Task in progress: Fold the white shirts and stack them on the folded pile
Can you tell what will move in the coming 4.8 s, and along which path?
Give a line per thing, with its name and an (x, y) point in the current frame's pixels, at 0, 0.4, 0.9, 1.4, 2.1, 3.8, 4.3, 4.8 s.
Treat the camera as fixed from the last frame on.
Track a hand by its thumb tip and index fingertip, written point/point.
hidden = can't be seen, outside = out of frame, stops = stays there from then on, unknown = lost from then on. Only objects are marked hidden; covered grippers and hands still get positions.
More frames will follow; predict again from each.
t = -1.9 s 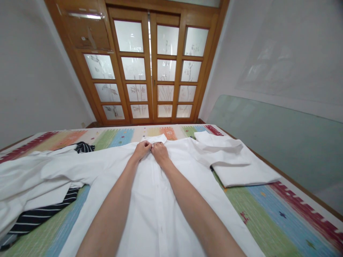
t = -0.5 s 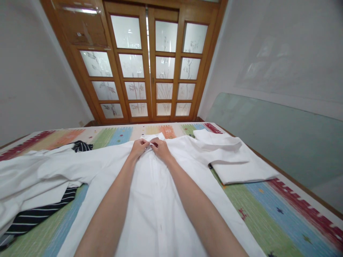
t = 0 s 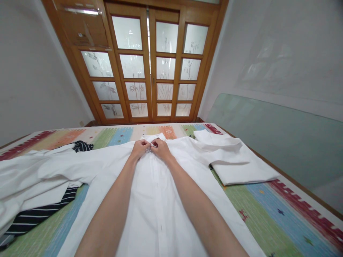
left hand: (151, 145)/(149, 147) (150, 145)/(150, 147) (150, 144)/(150, 145) (151, 144)/(149, 146) (150, 143)/(149, 144) (140, 141)/(136, 137) (145, 141)/(139, 138) (144, 145)/(143, 138)

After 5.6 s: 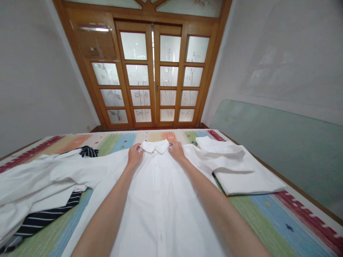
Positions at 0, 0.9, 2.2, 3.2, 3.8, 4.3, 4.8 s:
left hand: (143, 150)/(140, 144) (141, 145)/(143, 140) (140, 145)/(142, 146) (143, 155)/(146, 149) (151, 166)/(149, 158) (150, 163)/(148, 156) (150, 163)/(148, 156)
right hand: (170, 148)/(169, 144) (171, 143)/(167, 140) (170, 143)/(166, 140) (162, 152)/(165, 145) (164, 166)/(168, 156) (167, 153)/(168, 152) (147, 150)/(152, 146)

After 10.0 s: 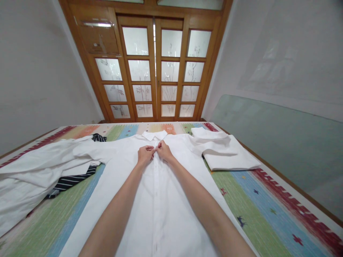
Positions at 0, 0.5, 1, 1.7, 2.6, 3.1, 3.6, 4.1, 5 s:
left hand: (157, 150)/(155, 149) (156, 150)/(157, 151) (154, 150)/(156, 152) (153, 151)/(156, 150) (155, 171)/(159, 163) (155, 176)/(159, 170) (156, 176)/(160, 171) (156, 176)/(160, 170) (150, 175)/(155, 169)
right hand: (157, 149)/(158, 147) (158, 150)/(156, 149) (158, 150)/(156, 149) (156, 152)/(154, 149) (162, 189)/(159, 173) (157, 150)/(155, 147) (151, 147)/(152, 142) (147, 146)/(151, 140) (156, 163)/(154, 156)

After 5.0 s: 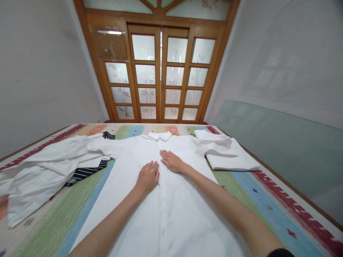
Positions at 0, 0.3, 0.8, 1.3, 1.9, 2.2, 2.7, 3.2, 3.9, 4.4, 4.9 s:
left hand: (156, 171)/(160, 166) (157, 170)/(161, 167) (159, 167)/(161, 166) (159, 167)/(159, 170) (160, 166)/(157, 171) (159, 166)/(158, 169) (161, 168)/(159, 172) (161, 168)/(161, 170) stops
right hand: (161, 160)/(159, 154) (164, 171)/(161, 162) (160, 164)/(162, 167) (164, 166)/(165, 170) (163, 165)/(165, 169) (163, 165)/(163, 168) (166, 164)/(160, 167) (163, 165)/(163, 168) (162, 167)/(164, 169) (162, 168)/(166, 169) (162, 168)/(163, 168)

